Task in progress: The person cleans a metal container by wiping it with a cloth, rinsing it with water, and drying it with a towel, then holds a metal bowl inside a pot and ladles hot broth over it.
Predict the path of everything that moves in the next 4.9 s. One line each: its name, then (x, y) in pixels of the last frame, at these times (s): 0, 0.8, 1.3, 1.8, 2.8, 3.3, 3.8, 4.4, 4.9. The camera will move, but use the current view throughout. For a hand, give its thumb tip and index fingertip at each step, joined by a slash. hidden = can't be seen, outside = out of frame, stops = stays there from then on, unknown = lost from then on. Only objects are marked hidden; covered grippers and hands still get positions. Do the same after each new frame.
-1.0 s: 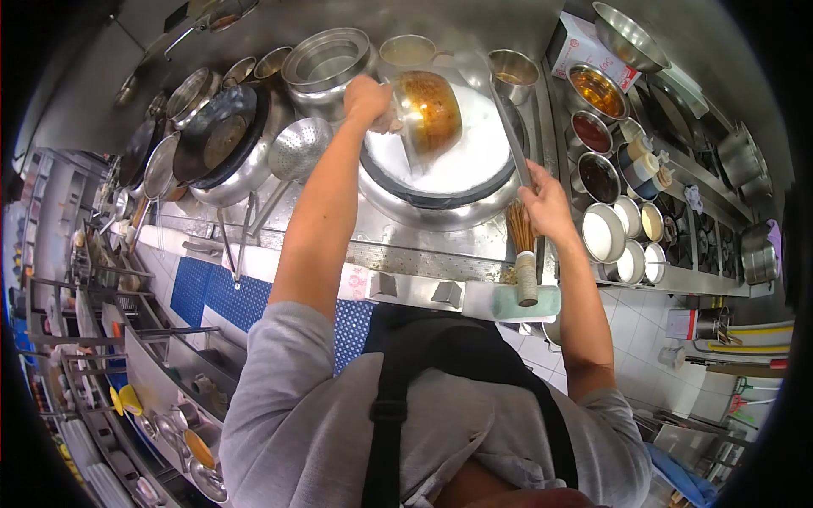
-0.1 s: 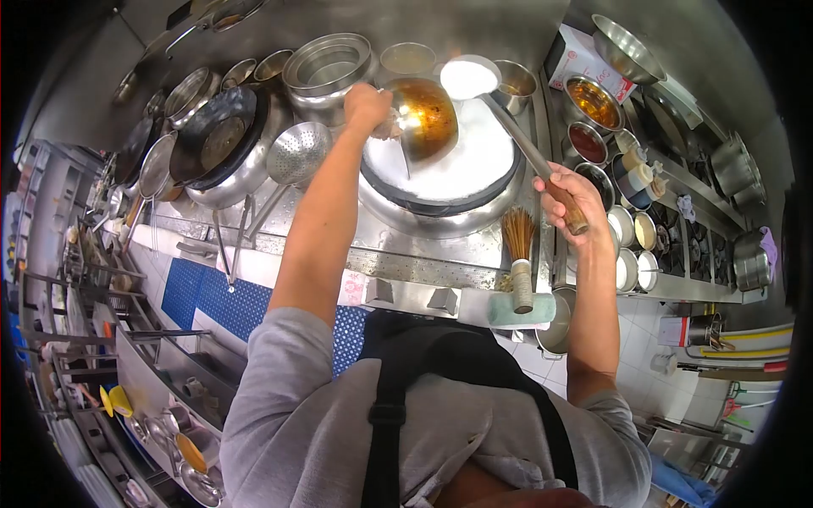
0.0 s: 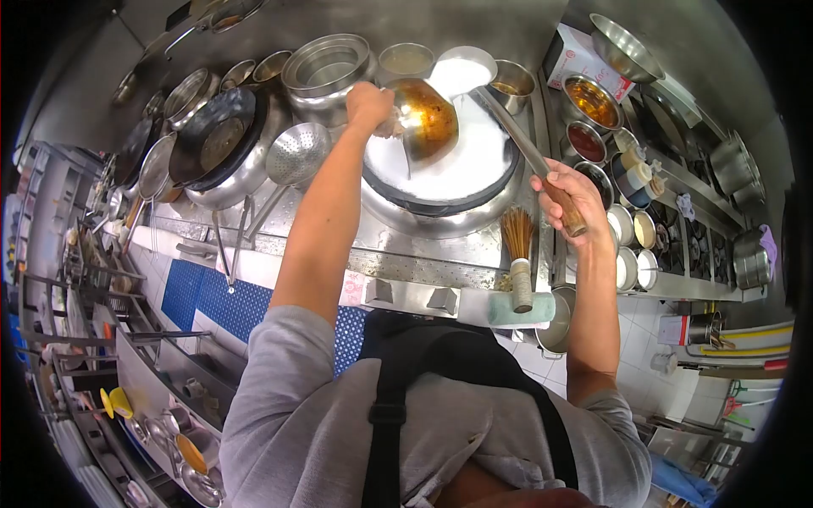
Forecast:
long metal ladle with wooden handle: (514, 132) (510, 149) (505, 168) (520, 137) (513, 154) (504, 172) (520, 136) (514, 149) (516, 157)
left hand: (388, 93)/(374, 99) (388, 95)/(371, 101) (383, 97)/(366, 103) (393, 94)/(376, 101) (392, 94)/(374, 98) (383, 93)/(368, 97) (401, 86)/(390, 88) (450, 103)/(441, 104) (462, 148)/(454, 146)
right hand: (553, 174)/(534, 161) (522, 210)/(526, 184) (536, 203)/(523, 196) (557, 177)/(539, 164) (527, 226)/(535, 195) (536, 210)/(523, 198) (557, 182)/(541, 163) (537, 216)/(536, 186) (536, 226)/(539, 196)

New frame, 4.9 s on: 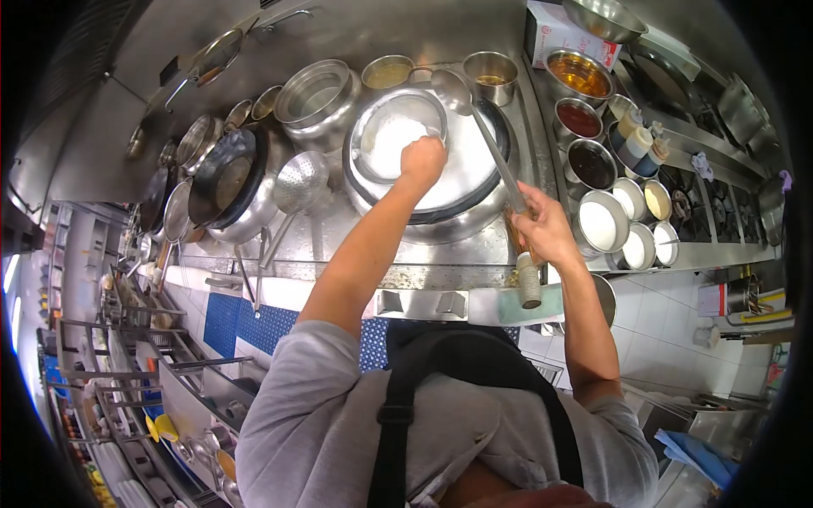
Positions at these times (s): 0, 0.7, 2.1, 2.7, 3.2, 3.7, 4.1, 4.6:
long metal ladle with wooden handle: (493, 150) (503, 164) (555, 229) stops
small beige cloth: hidden hidden (332, 203) (330, 247) (335, 253) (352, 257) (394, 266) hidden
left hand: (439, 152)/(432, 152) (420, 171)/(415, 168) (310, 192)/(327, 185) (309, 235)/(323, 227) (325, 245)/(328, 238) (340, 250)/(343, 238) (396, 284)/(398, 269) (499, 345)/(493, 329)
right hand: (515, 219)/(517, 186) (520, 232)/(526, 201) (449, 333)/(454, 322) (454, 324)/(459, 320) (489, 380)/(496, 373) (494, 403)/(493, 400) (511, 422)/(514, 417) (565, 406)/(568, 400)

